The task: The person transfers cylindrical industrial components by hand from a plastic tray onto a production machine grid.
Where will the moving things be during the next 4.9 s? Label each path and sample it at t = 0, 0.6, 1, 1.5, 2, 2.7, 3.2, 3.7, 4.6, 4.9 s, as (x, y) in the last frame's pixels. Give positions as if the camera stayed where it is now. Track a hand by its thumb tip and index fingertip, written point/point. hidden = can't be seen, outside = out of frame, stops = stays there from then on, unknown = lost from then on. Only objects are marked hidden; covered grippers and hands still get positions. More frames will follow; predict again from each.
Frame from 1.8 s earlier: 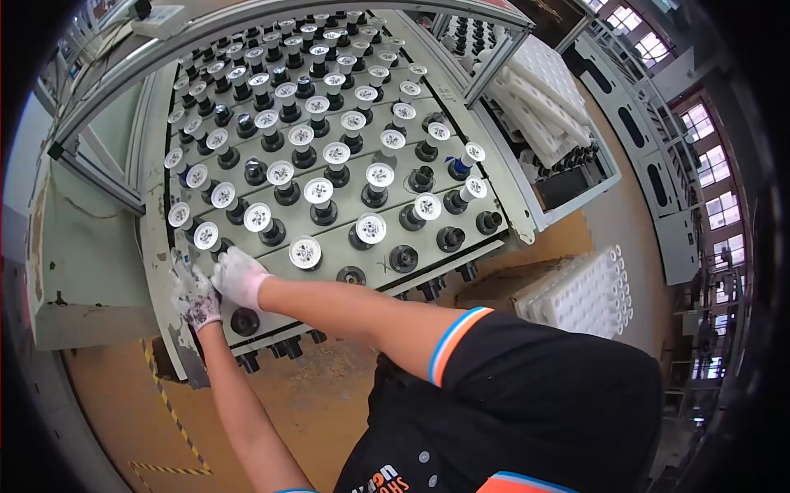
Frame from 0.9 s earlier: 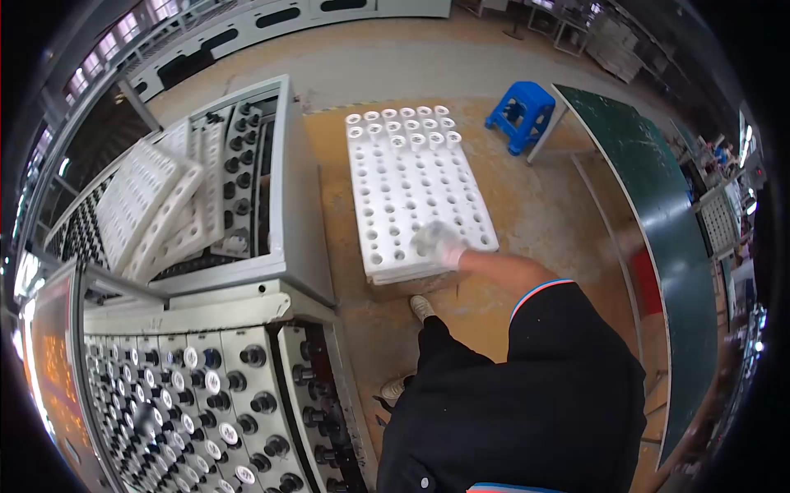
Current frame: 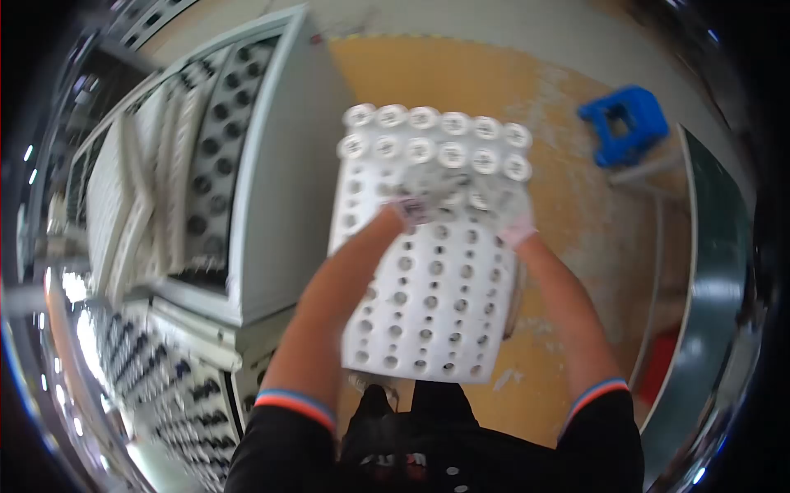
white lamp cup: (416, 187) (257, 376) outside outside outside outside stops
white lamp cup: (447, 189) (268, 386) outside outside outside (220, 478) (226, 480) hidden hidden hidden
white lamp cup: (481, 195) (483, 193) (398, 215) (196, 397) (192, 386) (181, 387) stops
white lamp cup: (512, 200) (495, 211) (416, 229) (192, 402) (189, 385) (193, 424) (191, 417) stops
left hand: (446, 216)/(452, 179) (268, 388)/(252, 371) outside (240, 492)/outside outside (218, 473)/(206, 476) (220, 470)/(211, 474) (219, 435)/(209, 427) (385, 168)/(389, 130) (387, 174)/(379, 137)
right hand: (499, 192)/(486, 172) (480, 202)/(479, 168) (388, 219)/(400, 190) (200, 401)/(186, 381) (200, 388)/(183, 382) (194, 427)/(191, 424) (204, 489)/(200, 484) outside (478, 175)/(483, 143) (485, 170)/(491, 143)

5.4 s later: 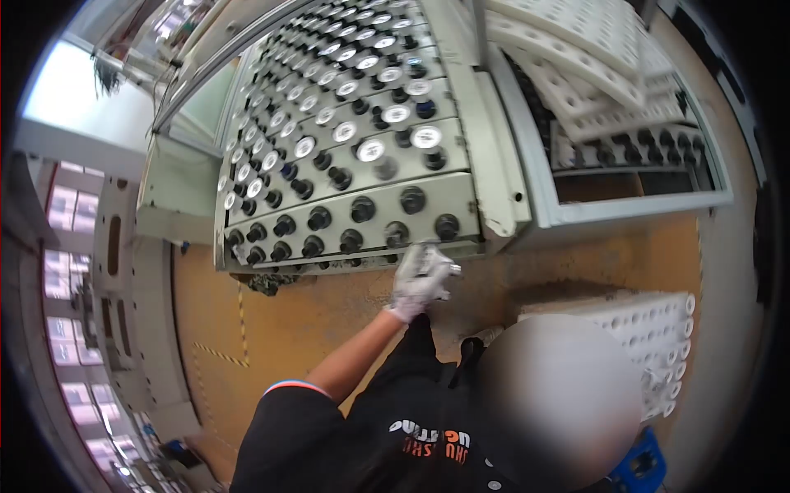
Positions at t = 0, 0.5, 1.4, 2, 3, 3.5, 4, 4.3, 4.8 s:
white lamp cup: (434, 261) (207, 235) (207, 238) (209, 240) hidden hidden hidden hidden (219, 208)
white lamp cup: (442, 274) (195, 243) (188, 243) (179, 251) hidden hidden hidden hidden hidden
white lamp cup: (559, 316) (326, 159) (319, 163) (319, 163) hidden hidden hidden hidden hidden
white lamp cup: (566, 331) (334, 162) (271, 174) (263, 185) hidden hidden hidden hidden hidden
white lamp cup: (688, 305) (688, 305) (688, 305) (688, 305) (688, 305) (688, 305) (687, 304) (698, 310) (362, 222)
white lamp cup: (688, 327) (688, 327) (688, 327) (688, 327) (688, 327) (688, 327) (684, 325) (701, 327) (384, 228)
left hand: (451, 268)/(442, 247) (248, 241)/(240, 235) (234, 240)/(219, 236) (232, 243)/(214, 231) (281, 192)/(275, 175) (633, 311)/(643, 302) (675, 333)/(690, 328) (691, 346)/(703, 332) (386, 226)/(372, 208)
right hand: (650, 378)/(665, 375) (327, 172)/(325, 148) (273, 176)/(271, 169) (268, 193)/(265, 180) (462, 302)/(464, 293) (675, 378)/(680, 367) (668, 370)/(672, 358) (655, 356)/(672, 355) (666, 349)/(682, 348)

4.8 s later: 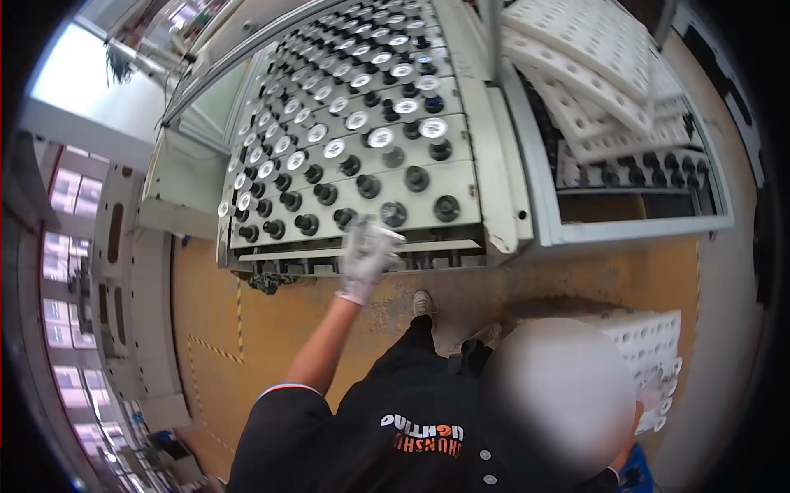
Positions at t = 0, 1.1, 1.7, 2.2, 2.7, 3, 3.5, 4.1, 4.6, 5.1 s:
white lamp cup: (368, 232) (234, 193) (234, 193) hidden hidden hidden hidden hidden hidden hidden
white lamp cup: (389, 239) (273, 187) (263, 168) hidden hidden hidden hidden hidden hidden hidden
white lamp cup: hidden (415, 158) (395, 153) hidden hidden hidden hidden hidden hidden hidden
white lamp cup: hidden (425, 166) (353, 156) hidden hidden hidden hidden hidden hidden hidden
white lamp cup: (675, 369) (675, 369) (675, 369) (675, 369) (675, 369) (675, 369) (671, 364) (558, 290) (271, 274) (239, 208)
white lamp cup: (671, 390) (671, 390) (671, 390) (671, 390) (671, 390) (671, 390) (669, 389) (557, 324) (287, 285) (245, 213)
white lamp cup: (665, 408) (665, 408) (665, 408) (665, 408) (665, 408) (665, 408) (656, 400) (657, 403) (609, 349) (468, 227)
white lamp cup: (658, 426) (658, 426) (658, 426) (658, 426) (658, 426) (657, 424) (650, 415) (655, 415) (616, 360) (480, 224)
left hand: (391, 238)/(379, 219) (273, 186)/(259, 171) (333, 167)/(325, 139) (337, 163)/(336, 149) (443, 191)/(447, 174) (649, 344)/(656, 334) (660, 393)/(674, 386) (564, 296)/(564, 284) (253, 273)/(268, 267) (250, 211)/(245, 203)
right hand: (658, 370)/(674, 370) (406, 172)/(413, 146) (347, 161)/(349, 159) (352, 172)/(358, 161) (626, 399)/(631, 398) (652, 413)/(668, 415) (652, 398)/(664, 399) (657, 401)/(670, 395) (666, 356)/(672, 364) (452, 214)/(467, 186)

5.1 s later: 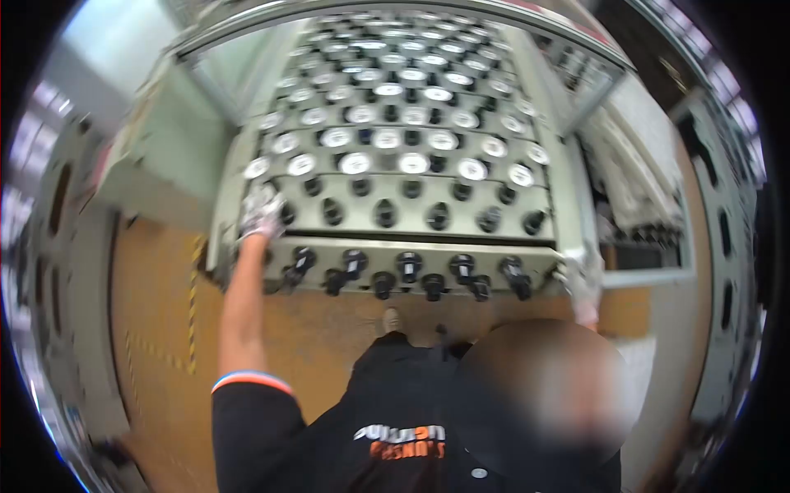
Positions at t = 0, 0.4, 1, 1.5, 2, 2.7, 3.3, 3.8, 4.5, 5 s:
white foam tray with holes: (634, 376) (634, 376) (634, 376) (634, 376) (600, 398) (612, 393) (651, 148) stops
white lamp cup: (270, 206) (274, 209) (313, 182) (328, 179) hidden hidden hidden hidden hidden hidden
white lamp cup: (568, 271) (547, 206) (545, 213) (549, 207) (549, 207) hidden hidden hidden hidden hidden
white lamp cup: (584, 271) (560, 215) (557, 215) (437, 190) (448, 195) hidden hidden hidden hidden hidden
white lamp cup: hidden hidden hidden hidden hidden hidden (581, 389) (571, 375) (576, 346) (229, 230)
white lamp cup: hidden hidden hidden hidden hidden hidden (575, 406) (568, 393) (572, 360) (238, 245)
white lamp cup: hidden hidden hidden hidden hidden hidden (566, 450) (552, 441) (547, 438) (519, 299)
white lamp cup: hidden hidden hidden hidden hidden hidden (565, 462) (558, 454) (546, 451) (513, 325)
left hand: (278, 204)/(270, 193) (286, 204)/(272, 183) (335, 178)/(322, 147) (349, 185)/(336, 151) (391, 222)/(379, 196) (575, 419)/(572, 412) (663, 272)/(658, 259) (548, 396)/(566, 398) (567, 368)/(577, 347) (248, 222)/(224, 216)
right hand: (571, 262)/(585, 241) (540, 212)/(554, 192) (530, 207)/(547, 188) (420, 196)/(427, 192) (572, 386)/(579, 385) (571, 458)/(578, 455) (567, 432)/(570, 428) (538, 444)/(559, 435) (541, 438)/(558, 431) (517, 309)/(535, 291)

